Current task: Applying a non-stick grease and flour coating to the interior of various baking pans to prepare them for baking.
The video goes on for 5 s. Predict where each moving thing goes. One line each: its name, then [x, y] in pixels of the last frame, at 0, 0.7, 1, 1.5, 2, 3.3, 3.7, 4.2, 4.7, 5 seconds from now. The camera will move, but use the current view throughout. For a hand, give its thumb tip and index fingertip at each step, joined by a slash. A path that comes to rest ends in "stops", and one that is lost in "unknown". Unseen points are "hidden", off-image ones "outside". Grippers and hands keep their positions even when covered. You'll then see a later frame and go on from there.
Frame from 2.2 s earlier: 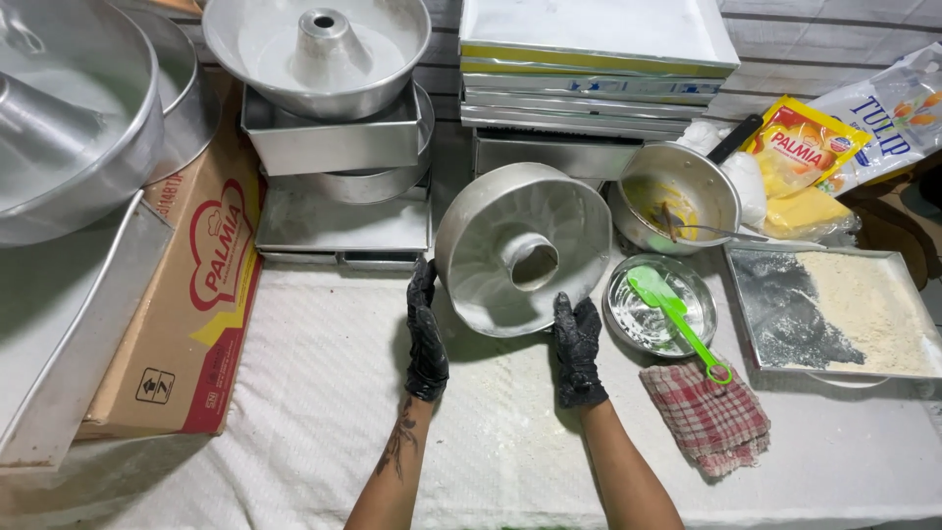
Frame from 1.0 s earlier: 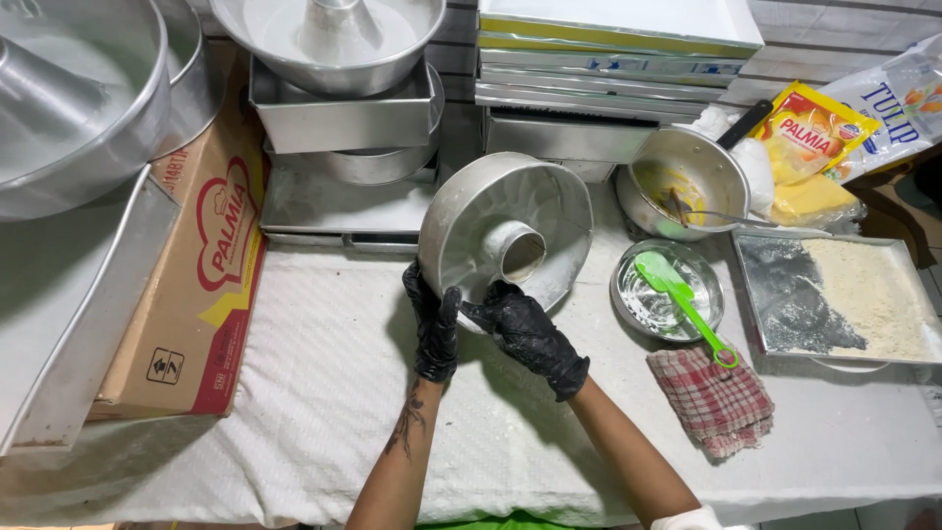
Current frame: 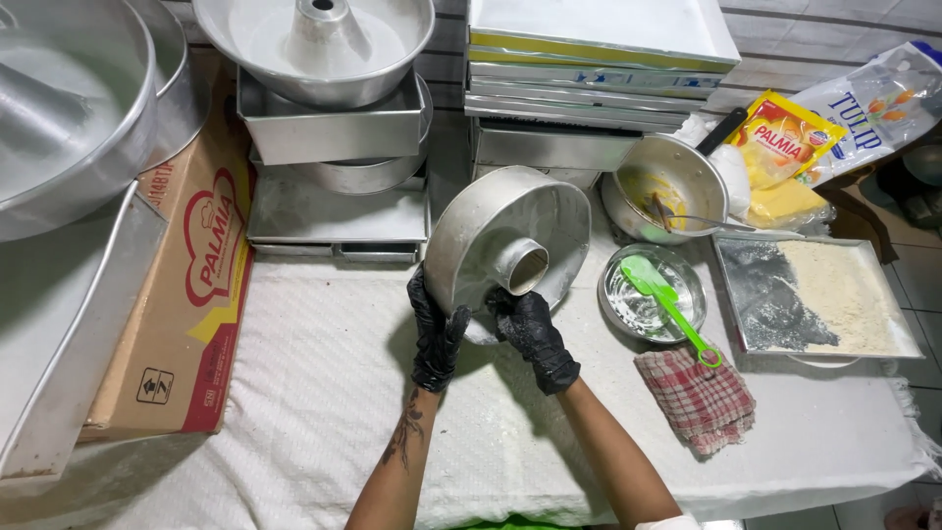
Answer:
fluted aluminium tube cake pan: [508, 255] [517, 259] [516, 259] [501, 241] [510, 217] [498, 214] [494, 224] stops
left hand: [468, 309]/[420, 265] [484, 315]/[435, 270] [475, 307]/[446, 265] [482, 208]/[466, 172] [507, 194]/[490, 155] [474, 195]/[458, 152] [478, 201]/[449, 164] [462, 187]/[435, 154] [477, 193]/[454, 160] [469, 201]/[441, 157]
right hand: [494, 304]/[488, 298] [489, 309]/[487, 296] [482, 303]/[487, 297] [525, 288]/[523, 281] [517, 205]/[517, 199] [537, 237]/[518, 200] [519, 223]/[506, 207] [511, 217]/[502, 200] [513, 239]/[497, 199] [509, 231]/[498, 215]

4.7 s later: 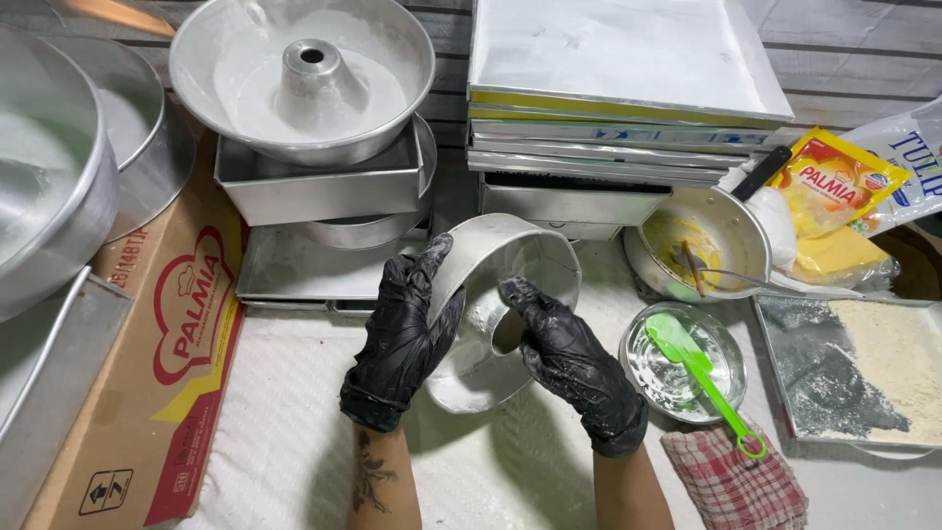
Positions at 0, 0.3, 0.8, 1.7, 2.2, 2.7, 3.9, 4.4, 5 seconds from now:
fluted aluminium tube cake pan: [499, 312] [491, 312] [482, 321] [472, 316] [465, 312] [472, 313] [475, 293] [513, 289] [496, 310]
left hand: [477, 286]/[452, 241] [467, 294]/[436, 240] [464, 288]/[445, 244] [459, 308]/[446, 251] [465, 274]/[443, 235] [455, 278]/[447, 237] [458, 263]/[448, 225] [445, 278]/[439, 238] [501, 301]/[476, 238]
right hand: [520, 335]/[502, 286] [517, 319]/[504, 299] [489, 352]/[462, 307] [496, 353]/[472, 314] [506, 339]/[502, 308] [505, 347]/[500, 318] [453, 405]/[448, 366] [615, 286]/[622, 271] [580, 277]/[585, 239]

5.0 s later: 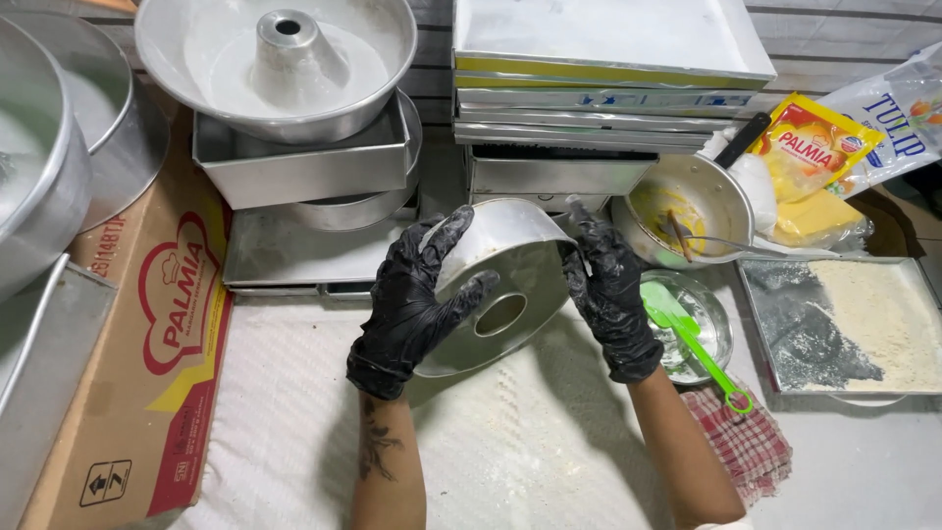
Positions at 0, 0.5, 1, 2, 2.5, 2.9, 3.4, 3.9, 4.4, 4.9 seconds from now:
fluted aluminium tube cake pan: [490, 286] [481, 278] [474, 271] [481, 277] [483, 278] [483, 281] stops
left hand: [495, 275]/[467, 214] [470, 241]/[445, 206] [447, 236]/[433, 197] [468, 236]/[446, 206] [474, 233]/[452, 203] [475, 252]/[459, 216] [488, 261]/[471, 220] [489, 262]/[477, 218] [479, 271]/[445, 209] [484, 275]/[468, 221]
right hand: [571, 251]/[574, 212] [494, 327]/[498, 299] [477, 390]/[451, 362] [492, 334]/[494, 298] [472, 357]/[460, 354] [532, 310]/[517, 287] [516, 300]/[504, 286] [526, 279]/[510, 266] [478, 328]/[484, 278] [494, 307]/[487, 279]

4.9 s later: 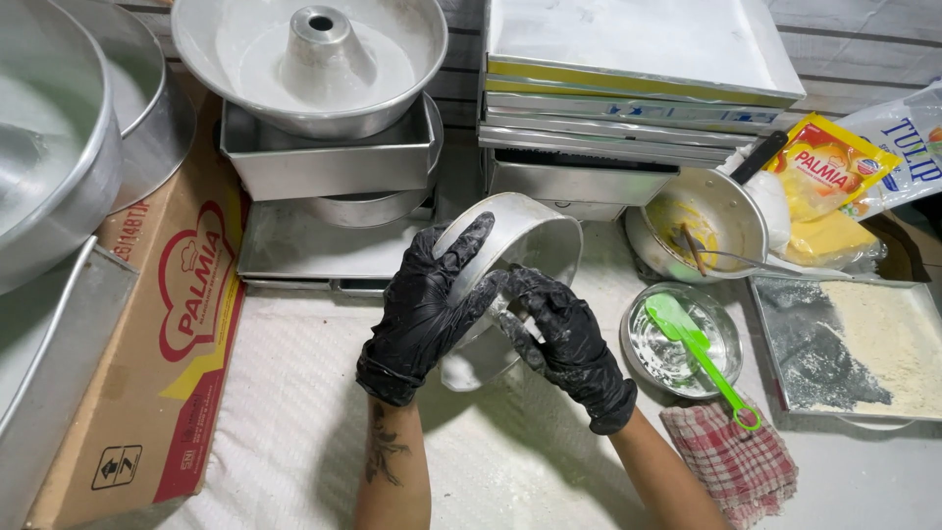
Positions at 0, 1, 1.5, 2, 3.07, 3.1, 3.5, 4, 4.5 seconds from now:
left hand: [507, 279]/[493, 224] [497, 274]/[477, 221] [492, 277]/[476, 225] [507, 287]/[486, 227] [491, 267]/[486, 229] [494, 270]/[489, 231] [516, 282]/[506, 236] [517, 289]/[510, 241] [512, 287]/[495, 227]
right hand: [512, 311]/[508, 282] [495, 334]/[514, 278] [486, 341]/[488, 300] [488, 341]/[511, 285] [497, 340]/[498, 301] [498, 340]/[500, 302] [498, 334]/[501, 315] [511, 310]/[520, 291] [504, 332]/[517, 288]

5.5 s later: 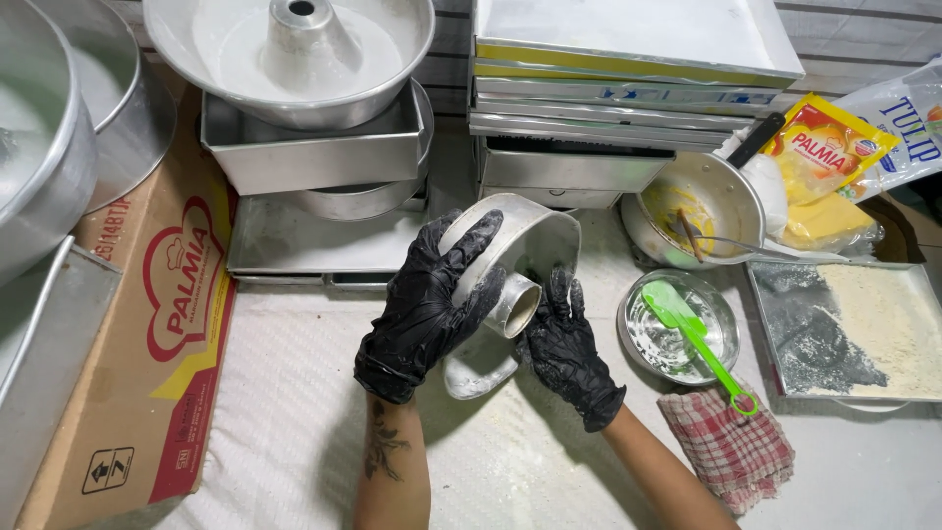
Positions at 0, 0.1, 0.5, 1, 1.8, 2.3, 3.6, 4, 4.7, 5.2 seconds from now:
left hand: [503, 282]/[500, 222] [506, 280]/[501, 223] [515, 279]/[512, 225] [524, 277]/[518, 221] [517, 271]/[505, 222] [535, 275]/[496, 215] [511, 273]/[509, 218] [525, 268]/[510, 219] [520, 268]/[487, 210] [523, 277]/[493, 212]
right hand: [524, 339]/[525, 301] [503, 349]/[511, 313] [472, 367]/[461, 355] [508, 362]/[490, 357] [541, 292]/[531, 282] [534, 324]/[521, 306] [528, 331]/[522, 311] [503, 335]/[525, 281] [530, 311]/[534, 270] [496, 339]/[491, 302]

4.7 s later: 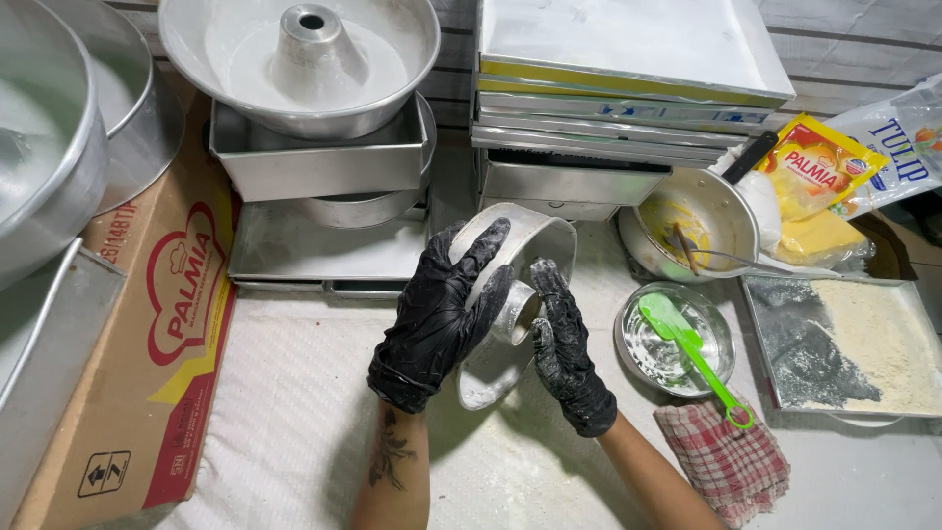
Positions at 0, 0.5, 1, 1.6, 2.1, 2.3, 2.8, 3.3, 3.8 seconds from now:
fluted aluminium tube cake pan: [508, 303] [510, 304] [507, 304] [499, 306] [510, 335] [504, 335] [517, 332] stops
red and white checkered cloth: [723, 461] [723, 461] [723, 461] [723, 461] [723, 461] [723, 461] [723, 461] [723, 461] [696, 443]
left hand: [521, 274]/[490, 217] [524, 283]/[495, 219] [524, 290]/[500, 223] [487, 278]/[473, 228] [455, 256]/[448, 236] [461, 261]/[454, 236] [469, 264]/[458, 230] [494, 302]/[501, 262] [457, 264]/[526, 244]
right hand: [530, 317]/[534, 278] [496, 345]/[491, 308] [494, 340]/[520, 282] [485, 353]/[504, 287] [587, 255]/[574, 251] [592, 261]/[583, 256] [600, 282]/[598, 284] [677, 399]/[672, 378] [740, 454]/[733, 423]

